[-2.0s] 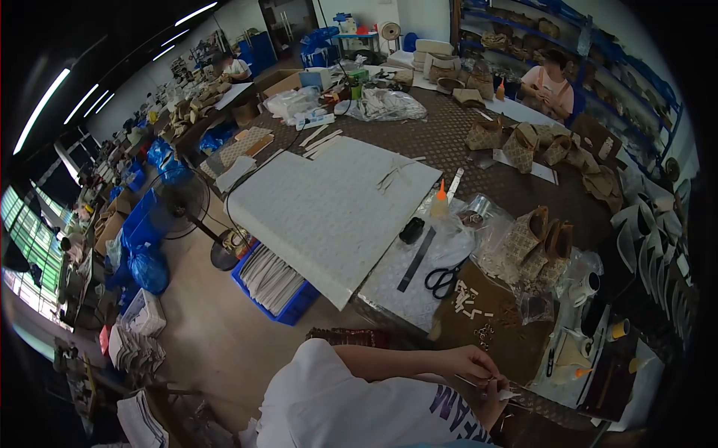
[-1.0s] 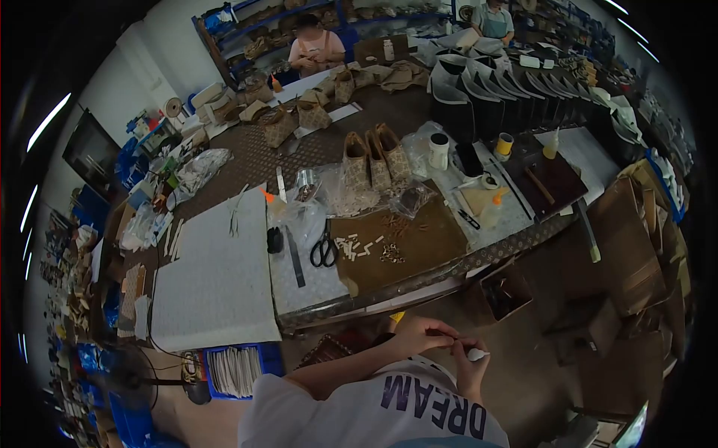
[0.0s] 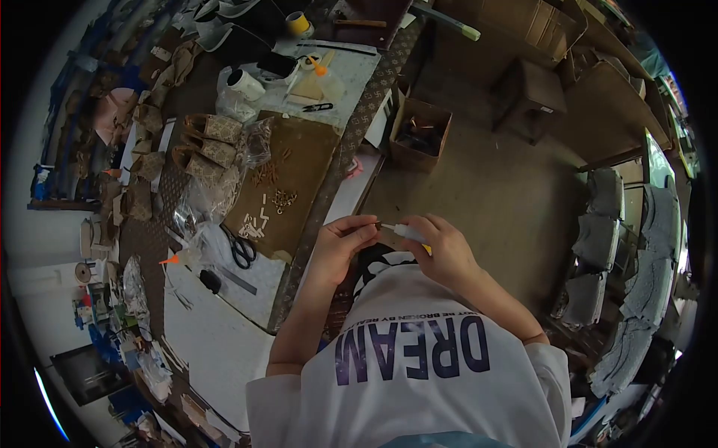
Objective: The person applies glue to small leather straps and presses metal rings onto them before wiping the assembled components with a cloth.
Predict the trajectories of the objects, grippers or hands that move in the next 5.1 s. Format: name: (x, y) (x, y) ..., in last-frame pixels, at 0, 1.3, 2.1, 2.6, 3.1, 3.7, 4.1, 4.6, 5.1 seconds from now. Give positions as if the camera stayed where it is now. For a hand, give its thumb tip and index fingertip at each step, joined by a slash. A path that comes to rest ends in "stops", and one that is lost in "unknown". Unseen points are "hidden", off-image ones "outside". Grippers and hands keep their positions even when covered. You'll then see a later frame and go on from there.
small white glue bottle: (408, 232) (425, 214) (401, 211) (378, 222) (330, 213) (309, 204) (307, 187) (304, 183) (300, 183)
small leather strap with metal ring: (377, 226) (368, 235) (346, 234) (316, 233) (303, 220) (282, 213) hidden hidden hidden
left hand: (370, 229)/(371, 219) (360, 238)/(360, 227) (342, 239)/(325, 244) (314, 234)/(301, 252) (301, 228)/(294, 221) (278, 219)/(278, 217) (248, 218)/(248, 217) (247, 210)/(245, 210) (250, 187)/(248, 188)
right hand: (408, 242)/(410, 223) (425, 220)/(417, 211) (397, 220)/(394, 209) (354, 230)/(358, 222) (309, 223)/(306, 214) (293, 212)/(294, 212) (291, 192)/(294, 195) (289, 189)/(290, 187) (285, 188)/(287, 186)

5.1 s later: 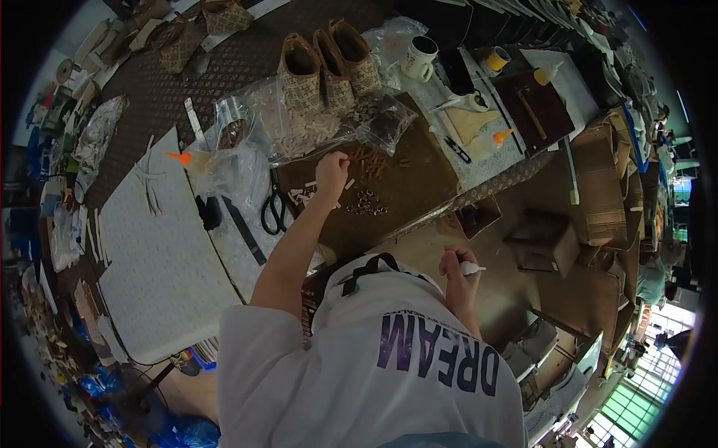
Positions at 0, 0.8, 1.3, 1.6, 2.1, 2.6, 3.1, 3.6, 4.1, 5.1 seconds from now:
small white glue bottle: (469, 268) (458, 259) (464, 261) (465, 262) (478, 276) (481, 304) (494, 329) (504, 328) (510, 350) (506, 347)
small leather strap with metal ring: hidden hidden (371, 194) (433, 243) (452, 265) (462, 291) (479, 319) (479, 319) (494, 333) (489, 332)
left hand: (347, 161)/(343, 159) (321, 187)/(315, 185) (365, 196)/(369, 191) (428, 245)/(434, 239) (445, 268)/(453, 263) (456, 296)/(459, 289) (474, 324)/(476, 314) (474, 320)/(476, 310) (491, 335)/(493, 324) (487, 332)/(489, 324)
right hand: (449, 253)/(446, 249) (434, 246)/(434, 248) (441, 248)/(444, 246) (443, 253)/(442, 247) (458, 267)/(457, 263) (463, 298)/(466, 294) (479, 320)/(479, 317) (492, 335)/(499, 326) (504, 355)/(515, 344) (501, 353)/(510, 343)

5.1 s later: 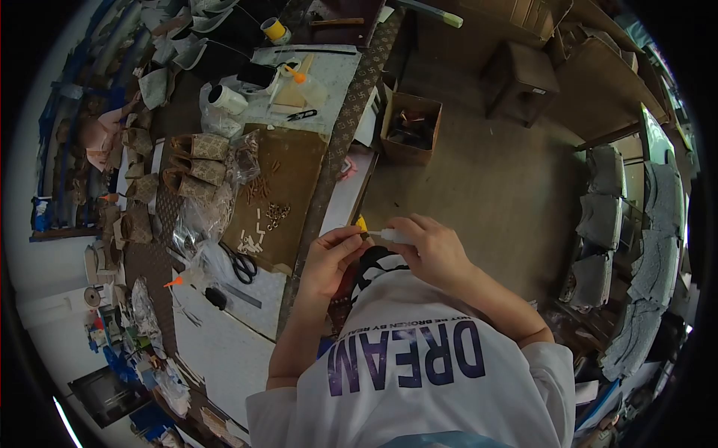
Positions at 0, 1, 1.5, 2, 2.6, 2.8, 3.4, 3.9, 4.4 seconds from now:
small white glue bottle: (396, 235) (417, 217) (408, 212) (324, 231) (293, 231) (289, 232) (285, 239) stops
small leather strap with metal ring: (365, 235) (364, 234) (333, 238) (284, 244) (271, 243) (268, 244) stops
left hand: (356, 238)/(357, 228) (357, 235)/(358, 226) (333, 241)/(316, 247) (288, 250)/(278, 266) (269, 251)/(264, 246) (264, 251)/(259, 247) stops
right hand: (397, 247)/(398, 227) (407, 224)/(408, 211) (379, 212)/(389, 212) (301, 240)/(305, 237) (278, 244)/(275, 239) (275, 244)/(272, 239) (271, 247)/(268, 243) stops

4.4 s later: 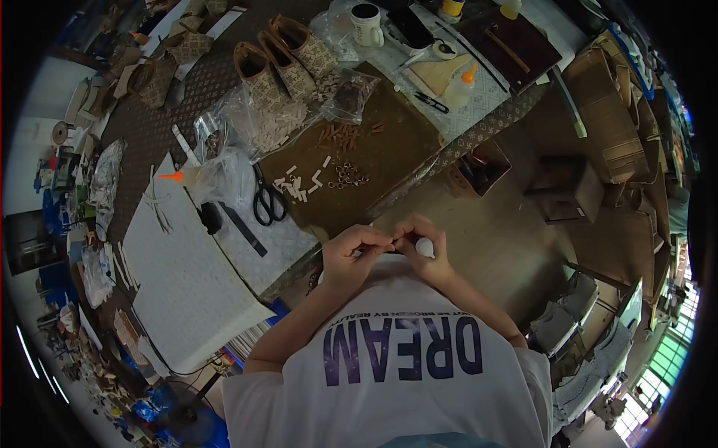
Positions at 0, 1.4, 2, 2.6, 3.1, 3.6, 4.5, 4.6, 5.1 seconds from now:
small white glue bottle: (425, 246) (444, 228) (444, 225) (448, 223) (449, 222) stops
small leather strap with metal ring: (393, 241) (338, 190) hidden hidden hidden hidden hidden hidden hidden
left hand: (382, 245)/(385, 243) (336, 193)/(334, 190) (284, 184)/(279, 181) (281, 193)/(272, 182) (276, 183)/(273, 182) (301, 187)/(280, 169) (317, 169)/(316, 164) (319, 183)/(321, 178) (312, 177)/(314, 169)
right hand: (398, 242)/(398, 238) (418, 214)/(416, 212) (419, 210)/(414, 211) (423, 209)/(418, 208) (424, 209)/(420, 209) (431, 209)/(426, 209) stops

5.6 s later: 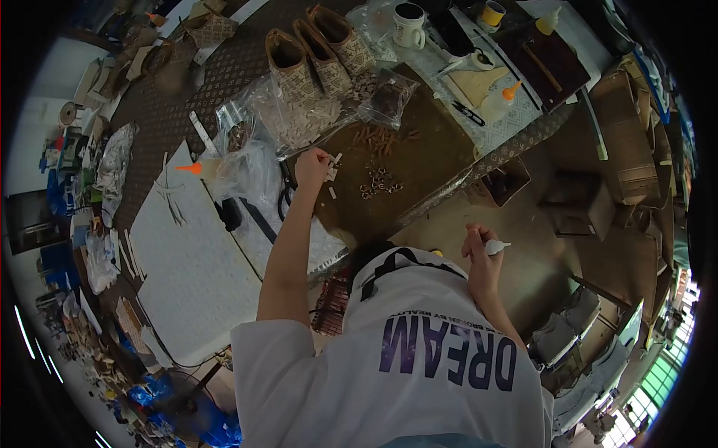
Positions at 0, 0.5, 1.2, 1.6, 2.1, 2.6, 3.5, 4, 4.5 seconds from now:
small white glue bottle: (495, 246) (497, 250) (489, 248) (469, 245) (486, 239) (477, 215) (518, 293) (530, 328) (540, 342)
small leather strap with metal ring: hidden hidden hidden hidden hidden hidden (492, 282) (506, 321) (520, 334)
left hand: (325, 158)/(325, 157) (346, 163)/(349, 161) (431, 202)/(429, 195) (428, 249)/(423, 242) (341, 165)/(336, 166) (350, 163)/(349, 163) (487, 283)/(493, 275) (498, 323)/(506, 315) (512, 333)/(520, 326)
right hand: (474, 230)/(469, 229) (478, 232)/(472, 232) (469, 234)/(466, 227) (441, 242)/(436, 239) (455, 231)/(453, 223) (451, 203)/(451, 200) (499, 286)/(497, 281) (513, 326)/(511, 320) (526, 340)/(525, 334)

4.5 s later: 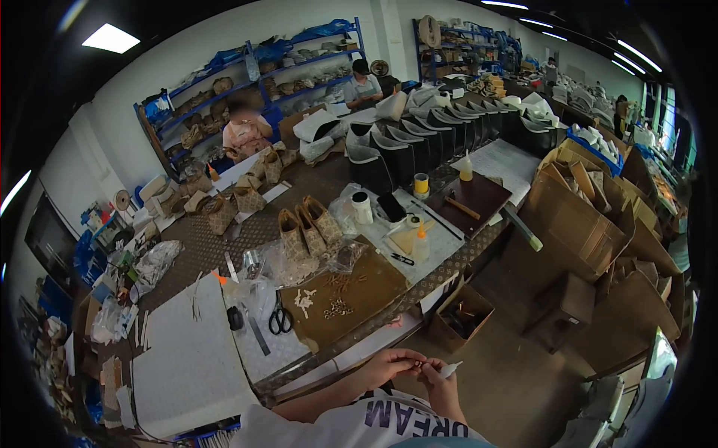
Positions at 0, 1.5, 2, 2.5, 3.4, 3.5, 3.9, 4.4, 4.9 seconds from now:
small white glue bottle: (449, 370) (422, 364) (404, 318) (406, 332) (414, 341) (416, 343) (431, 342) stops
small leather strap with metal ring: (422, 364) (400, 356) (375, 310) (386, 323) (396, 331) (395, 330) (393, 335) stops
left hand: (412, 363)/(422, 359) (393, 358)/(398, 353) (367, 309)/(371, 306) (379, 320)/(384, 318) (391, 329)/(395, 326) (389, 327)/(394, 325) (388, 331)/(392, 327) (389, 335)/(393, 332) (389, 337)/(389, 330)
right hand: (427, 366)/(427, 363) (401, 360)/(403, 358) (395, 321)/(399, 319) (401, 339)/(408, 328) (409, 347)/(416, 337) (409, 346)/(417, 337) (429, 342)/(425, 342) stops

